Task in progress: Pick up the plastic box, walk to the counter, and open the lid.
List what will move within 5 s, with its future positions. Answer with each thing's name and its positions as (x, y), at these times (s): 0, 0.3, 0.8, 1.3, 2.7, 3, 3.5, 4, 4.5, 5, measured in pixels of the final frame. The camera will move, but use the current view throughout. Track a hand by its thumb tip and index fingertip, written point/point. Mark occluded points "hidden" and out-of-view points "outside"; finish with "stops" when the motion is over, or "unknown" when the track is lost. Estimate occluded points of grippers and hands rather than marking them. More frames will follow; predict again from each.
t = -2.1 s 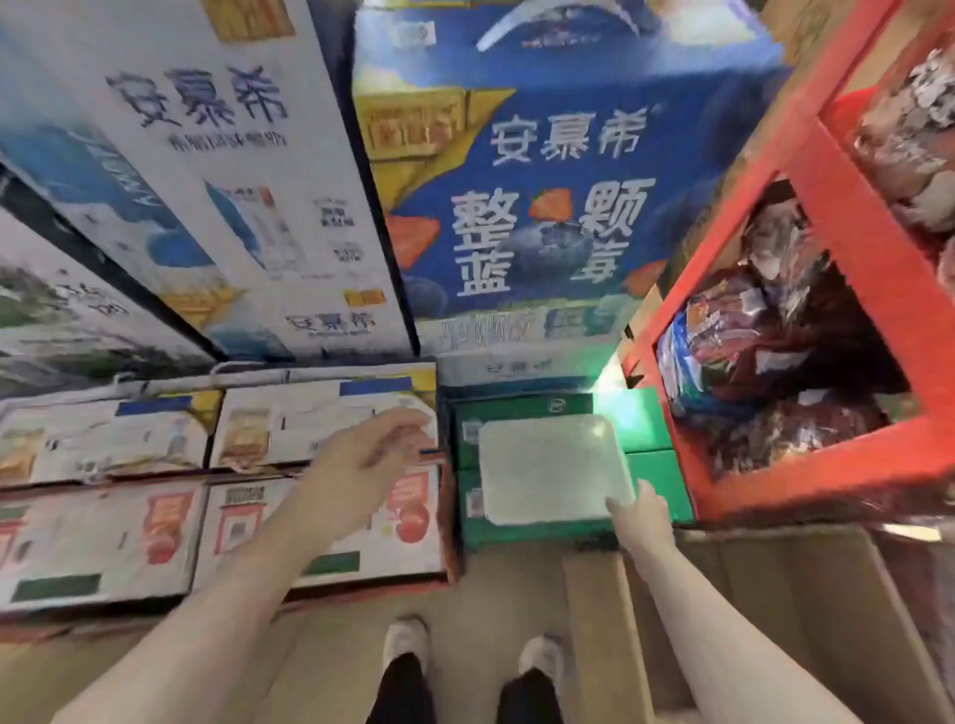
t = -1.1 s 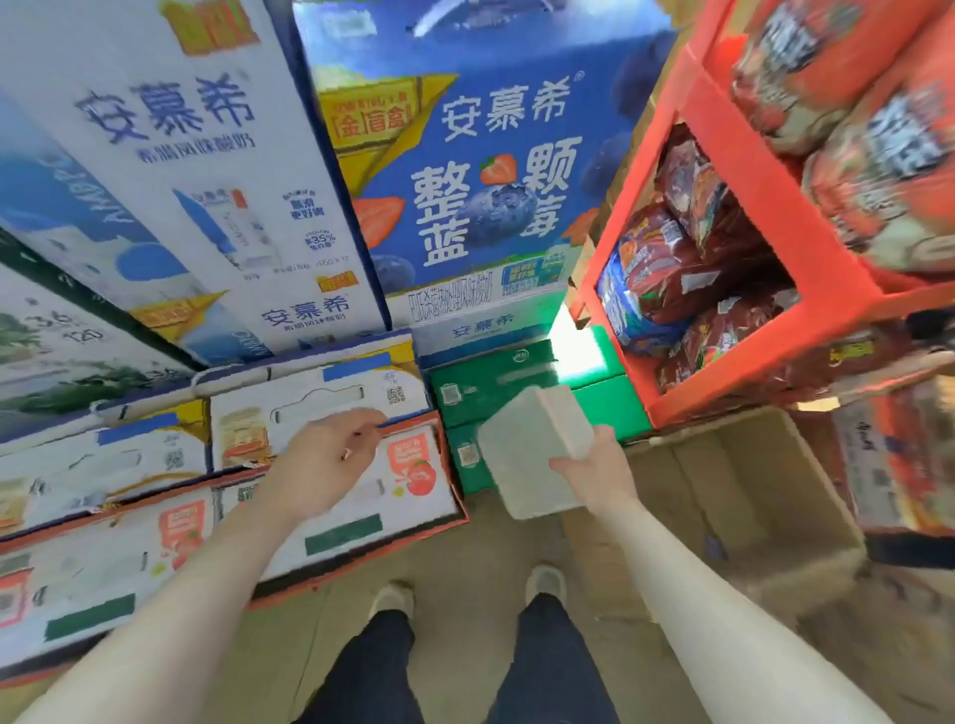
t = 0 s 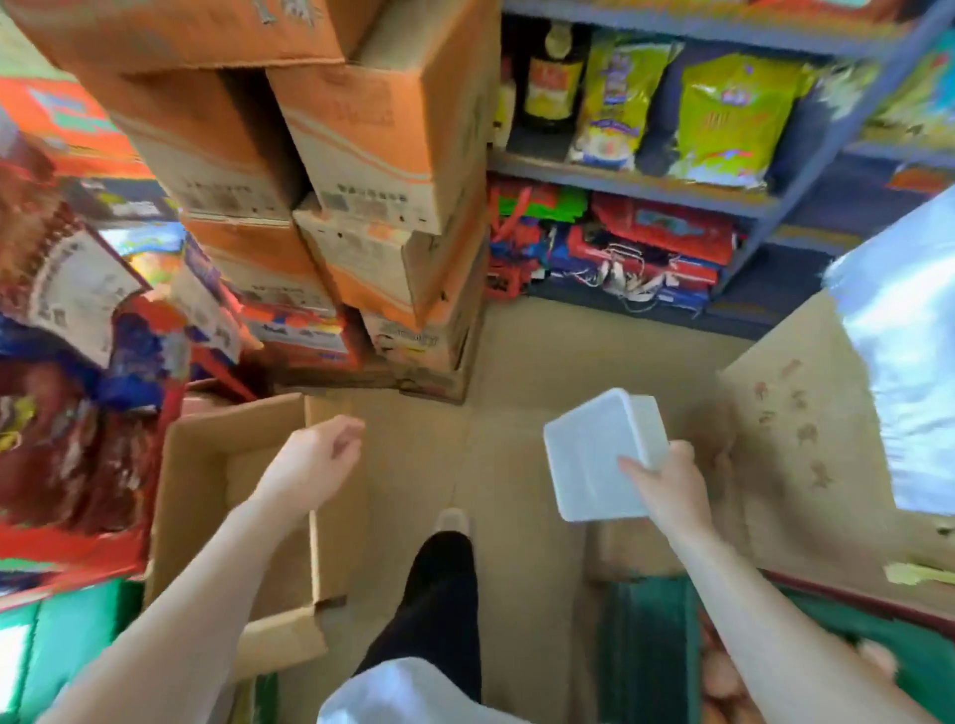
white plastic box: (604, 457) (634, 298) (747, 249) (929, 213) outside outside outside outside outside outside
clear plastic lid: (594, 457) (625, 298) (738, 247) (922, 211) outside outside outside outside outside outside
left hand: (356, 438)/(365, 420) (448, 271)/(455, 270) (650, 108)/(654, 111) (812, 115)/(814, 123) outside outside outside outside outside outside
right hand: (617, 458)/(649, 454) (644, 297)/(672, 301) (754, 241)/(777, 263) (939, 208)/outside outside outside outside outside outside outside

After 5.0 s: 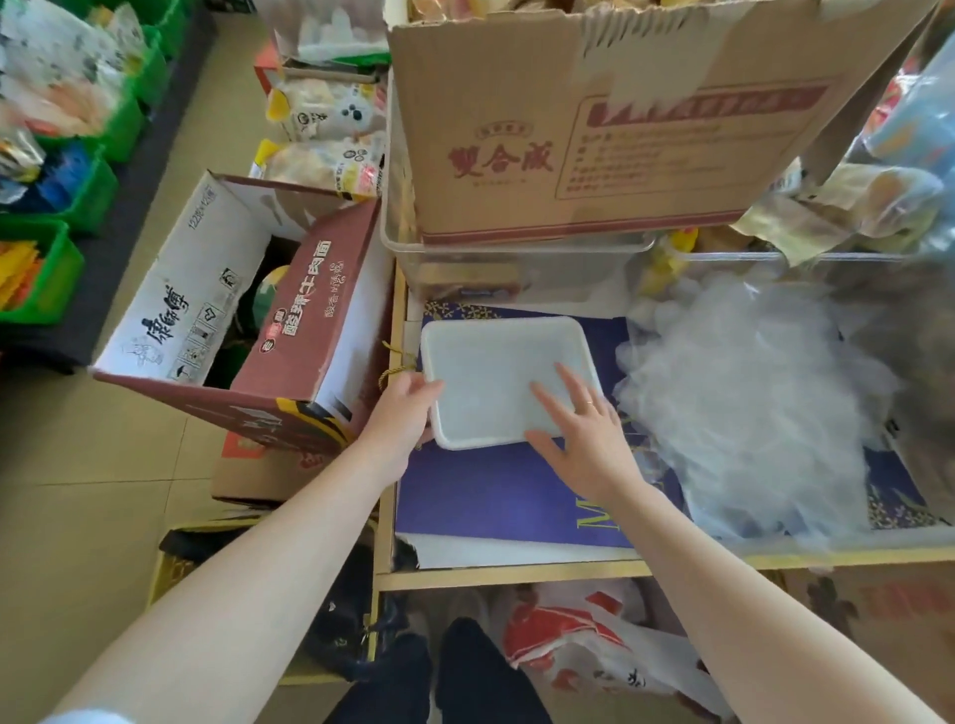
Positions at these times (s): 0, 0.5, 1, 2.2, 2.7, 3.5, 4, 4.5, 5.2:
white plastic box: (507, 382) (470, 365) (494, 374) (499, 371) (517, 407) (542, 413) (521, 440) (513, 451) (494, 465)
clear plastic lid: (507, 381) (498, 370) (520, 381) (534, 372) (547, 428) (577, 463) (539, 463) (535, 461) (539, 481)
left hand: (440, 379)/(444, 381) (461, 389)/(469, 369) (514, 383)/(500, 315) (532, 385)/(494, 310) (530, 450)/(529, 353) (530, 453)/(547, 362) (487, 452)/(522, 376) (573, 382)/(581, 349) (520, 394)/(528, 365)
right hand: (527, 426)/(533, 381) (470, 434)/(484, 372) (501, 420)/(514, 401) (542, 431)/(536, 384) (515, 394)/(558, 307) (612, 357)/(602, 332) (575, 392)/(585, 385) (586, 370)/(581, 367) (516, 372)/(545, 373)

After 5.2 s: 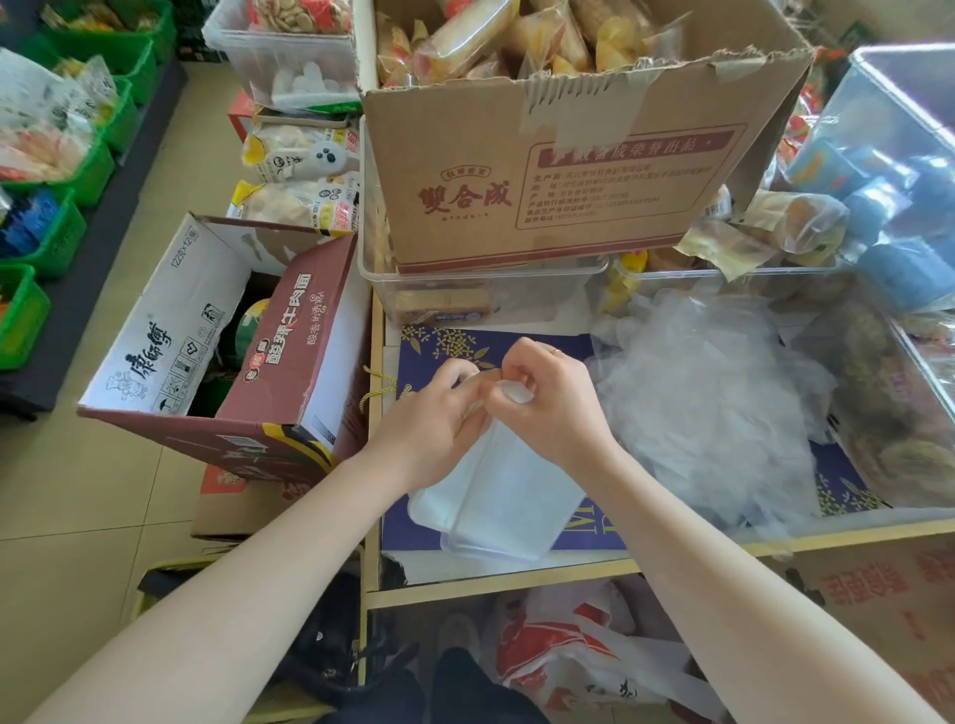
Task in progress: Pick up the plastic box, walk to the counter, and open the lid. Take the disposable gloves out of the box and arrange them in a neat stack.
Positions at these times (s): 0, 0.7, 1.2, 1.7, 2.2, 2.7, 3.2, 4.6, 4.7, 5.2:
white plastic box: (475, 475) (491, 468) (459, 441) (492, 420) (508, 447) stops
clear plastic lid: (515, 481) (521, 484) (495, 461) (544, 446) (493, 350) (481, 332) (487, 364) stops
clear disposable glove: hidden hidden hidden hidden hidden hidden hidden (684, 387) (690, 387) (719, 408)
left hand: (494, 403)/(501, 379) (489, 390)/(498, 377) (448, 366)/(456, 366) (427, 370)/(435, 373) (425, 368)/(428, 333) (405, 326)/(404, 313) (499, 444)/(503, 427) (672, 383)/(631, 332) (681, 382)/(637, 337) (708, 367)/(699, 391)
right hand: (489, 384)/(515, 383) (499, 387)/(481, 379) (498, 374)/(510, 362) (551, 317)/(548, 334) (586, 320)/(572, 324) (567, 390)/(555, 379) (646, 485)/(629, 477) (699, 370)/(699, 389) (722, 366)/(712, 395) (739, 405)/(741, 403)

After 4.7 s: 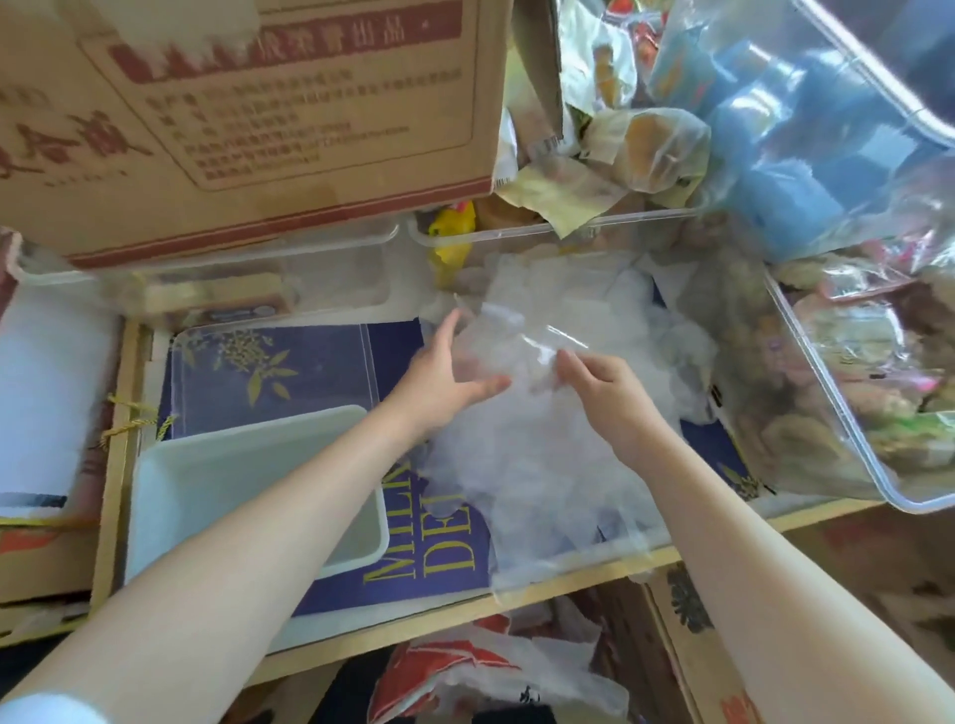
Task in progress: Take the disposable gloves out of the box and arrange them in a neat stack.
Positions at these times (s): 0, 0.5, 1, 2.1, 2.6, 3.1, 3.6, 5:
clear disposable glove: (522, 381) (540, 412) (550, 479) (417, 495) (351, 476) (393, 470) (497, 533) (402, 499)
clear disposable glove: hidden hidden hidden hidden (480, 475) (542, 453) (578, 396) hidden
left hand: (508, 377)/(466, 319) (512, 364)/(510, 394) (508, 440)/(507, 424) (348, 450)/(358, 455) (307, 423)/(312, 432) (350, 387)/(356, 356) (468, 431)/(522, 438) (378, 393)/(337, 435)
right hand: (560, 350)/(547, 389) (574, 402)/(575, 400) (571, 467)/(576, 469) (449, 407)/(452, 417) (468, 389)/(478, 392) (598, 332)/(567, 337) (669, 341)/(642, 343) (583, 341)/(589, 358)

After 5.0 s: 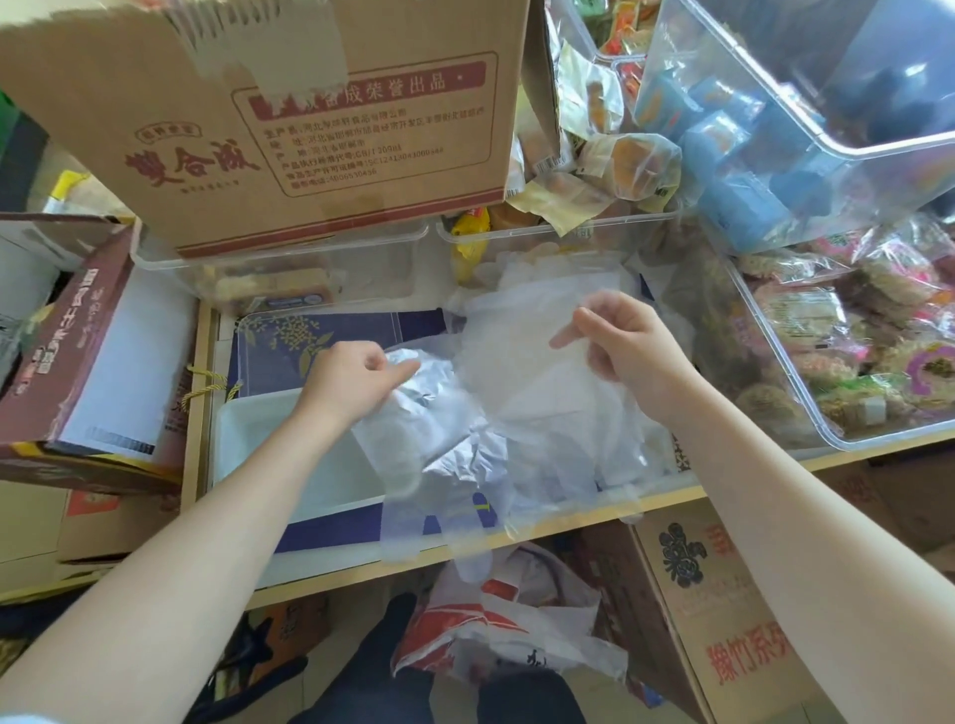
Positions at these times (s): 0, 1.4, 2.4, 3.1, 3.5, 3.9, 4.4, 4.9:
clear disposable glove: (433, 440) (470, 412) (457, 379) (465, 386) (487, 392) (489, 394) (474, 412) (488, 431)
clear disposable glove: (537, 366) (549, 366) (522, 359) (523, 382) hidden hidden hidden hidden
left hand: (415, 355)/(382, 389) (474, 290)/(549, 315) (448, 333)/(463, 348) (440, 337)/(465, 339) (446, 339)/(464, 341) (447, 347)/(464, 354) (450, 368)/(458, 373) (436, 359)/(446, 369)
right hand: (576, 308)/(580, 319) (557, 328)/(565, 330) (575, 336)/(575, 318) (574, 329)/(531, 343) (539, 372)/(522, 360) (560, 331)/(554, 361) (540, 341)/(518, 369) (549, 353)/(542, 352)

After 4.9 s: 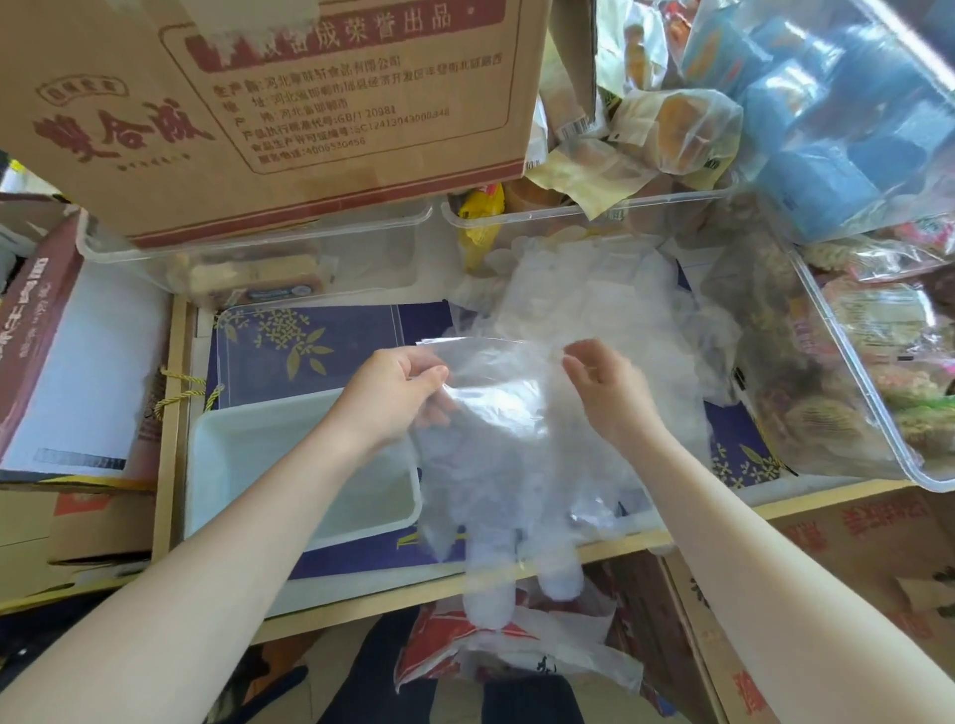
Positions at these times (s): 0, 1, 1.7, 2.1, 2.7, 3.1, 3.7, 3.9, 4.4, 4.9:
clear disposable glove: (500, 455) (532, 462) (476, 440) (470, 421) (457, 332) (436, 288) (554, 392) (545, 394) (539, 395) (493, 454)
clear disposable glove: hidden (713, 342) (604, 411) (592, 426) (737, 214) (752, 302) hidden hidden hidden hidden
left hand: (439, 369)/(452, 382) (505, 376)/(517, 384) (437, 371)/(452, 383) (409, 349)/(429, 363) (395, 278)/(420, 293) (389, 242)/(423, 256) (552, 350)/(596, 341) (556, 367)/(591, 364) (566, 409)/(571, 412) (443, 394)/(477, 400)
right hand: (572, 358)/(563, 355) (746, 318)/(730, 338) (599, 447)/(618, 361) (619, 424)/(611, 400) (868, 198)/(867, 205) (844, 233)/(835, 248) (558, 345)/(576, 369) (547, 361)/(563, 382) (567, 374)/(508, 370) (552, 380)/(546, 404)

